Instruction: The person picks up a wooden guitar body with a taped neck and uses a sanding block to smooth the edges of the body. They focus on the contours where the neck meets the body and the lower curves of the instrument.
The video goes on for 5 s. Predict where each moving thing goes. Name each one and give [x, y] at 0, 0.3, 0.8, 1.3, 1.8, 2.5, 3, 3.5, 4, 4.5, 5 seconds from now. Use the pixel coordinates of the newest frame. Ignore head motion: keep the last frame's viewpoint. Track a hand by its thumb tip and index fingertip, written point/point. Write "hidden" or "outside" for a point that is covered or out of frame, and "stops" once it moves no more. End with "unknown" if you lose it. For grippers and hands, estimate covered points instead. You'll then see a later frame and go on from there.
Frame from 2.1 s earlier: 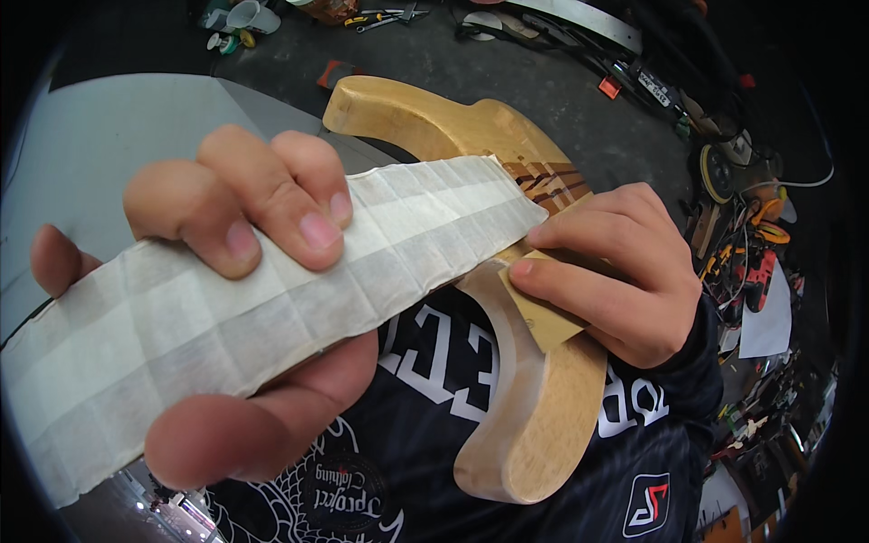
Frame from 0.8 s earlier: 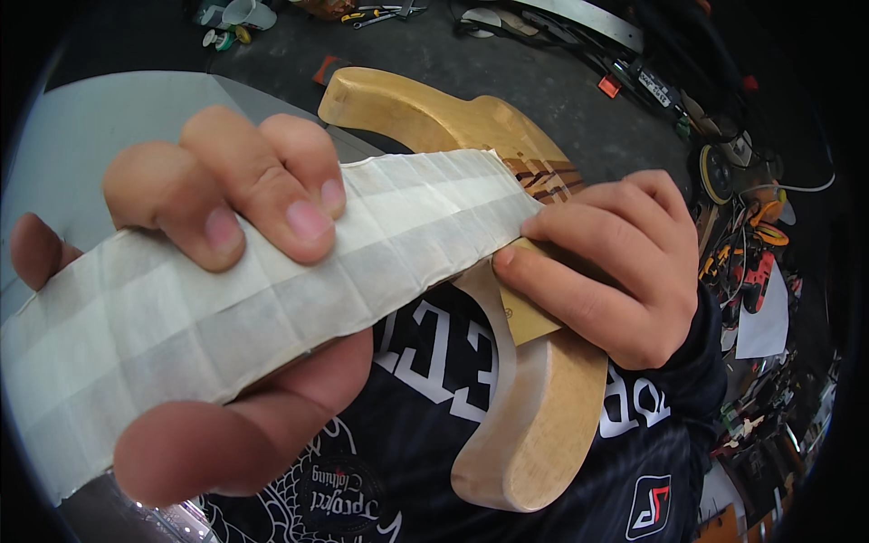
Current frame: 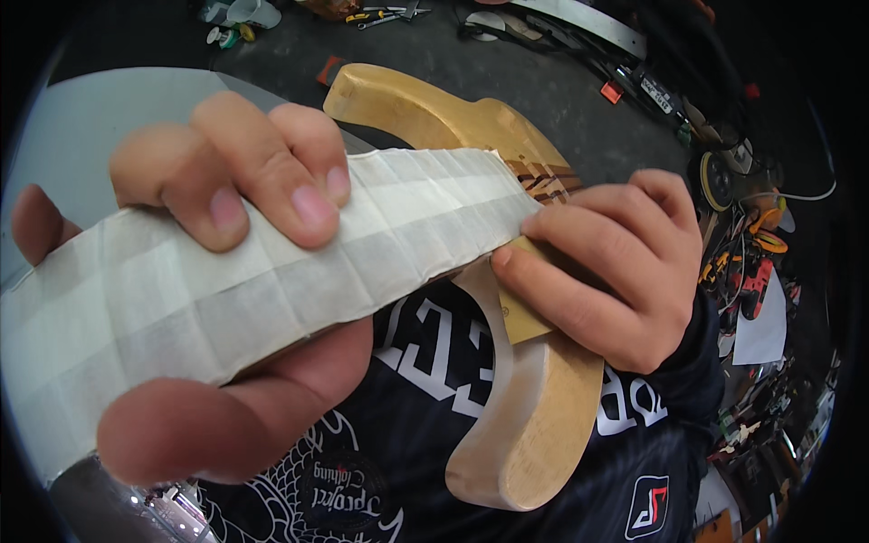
wooden guitar with taped neck: [467, 209] [486, 210] [475, 223] [499, 223] [502, 225] [505, 235] [520, 242] [506, 231] [494, 235] [490, 262] [456, 273]
folded yellow sandpaper: [531, 308] [545, 319] [543, 319] [545, 315] [540, 313] [532, 320] [548, 325] [574, 322] [650, 220] [650, 267] [566, 320]
right hand: [542, 295]/[522, 251] [554, 297]/[536, 258] [549, 292]/[532, 263] [549, 291]/[537, 262] [545, 286]/[531, 262] [542, 291]/[533, 264] [552, 298]/[546, 273] [571, 295]/[557, 274] [625, 235]/[606, 203] [617, 280]/[608, 237] [570, 302]/[549, 271]

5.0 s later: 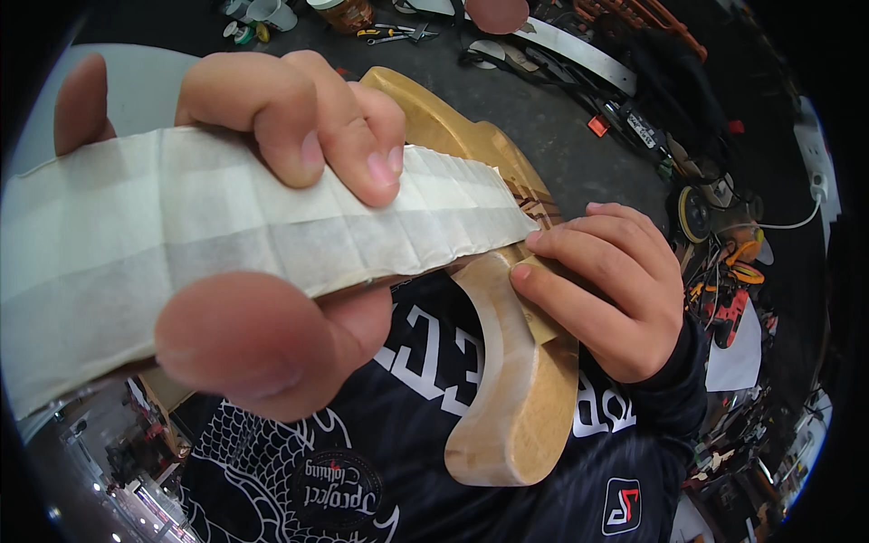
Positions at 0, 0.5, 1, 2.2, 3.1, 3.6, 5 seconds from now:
wooden guitar with taped neck: [475, 209] [463, 190] [461, 199] [483, 190] [484, 189] hidden [493, 182]
folded yellow sandpaper: [546, 318] [549, 264] [536, 268] [552, 313] [530, 304] [520, 300] [544, 303]
right hand: [550, 302]/[532, 269] [537, 268]/[513, 252] [537, 279]/[517, 252] [551, 289]/[532, 261] [543, 295]/[526, 251] [538, 281]/[519, 243] [552, 284]/[535, 248]

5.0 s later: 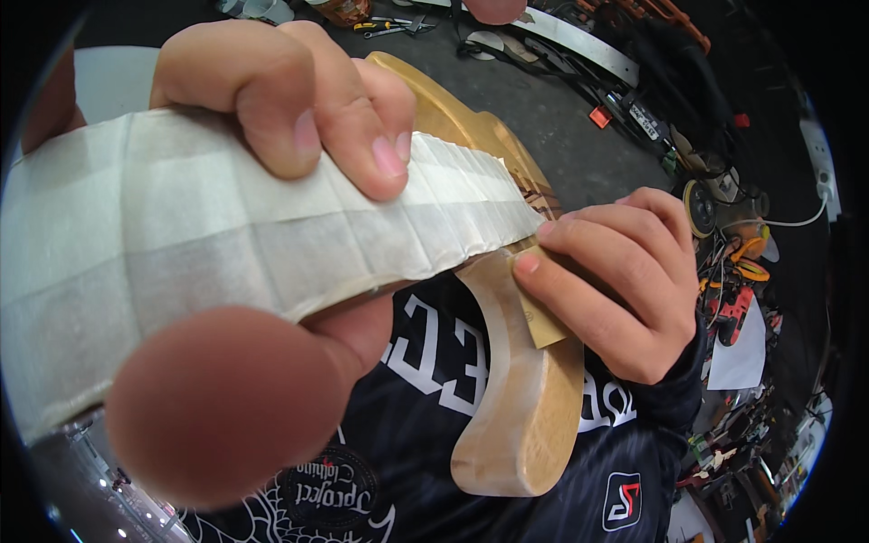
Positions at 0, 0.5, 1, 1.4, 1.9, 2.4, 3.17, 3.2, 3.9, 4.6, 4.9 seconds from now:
wooden guitar with taped neck: [479, 204] [485, 194] [503, 196] [490, 190] [504, 181] [518, 183] [497, 194] [502, 197] [496, 197] [483, 201] [452, 396]
folded yellow sandpaper: [546, 315] [524, 307] [543, 315] [536, 310] [533, 303] [581, 319] [532, 306] [534, 308] [524, 311] [535, 313] [618, 245]
right hand: [554, 292]/[536, 256] [539, 282]/[526, 245] [553, 297]/[536, 257] [548, 301]/[532, 255] [547, 280]/[530, 245] [571, 310]/[558, 270] [553, 291]/[533, 249] [549, 287]/[527, 246] [546, 295]/[522, 261] [570, 302]/[542, 258] [561, 278]/[541, 250]

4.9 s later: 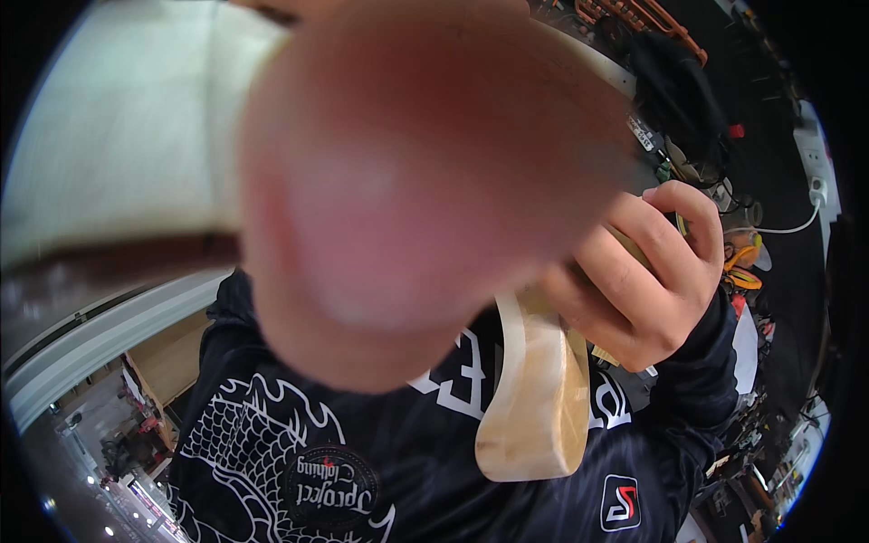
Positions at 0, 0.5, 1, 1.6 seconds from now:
wooden guitar with taped neck: [519, 301] [559, 219] [667, 296] [637, 357]
folded yellow sandpaper: [618, 239] [650, 290] [665, 302] [653, 325]
right hand: [563, 272]/[546, 241] [646, 283]/[649, 246] [652, 294]/[652, 286] [650, 319]/[640, 318]

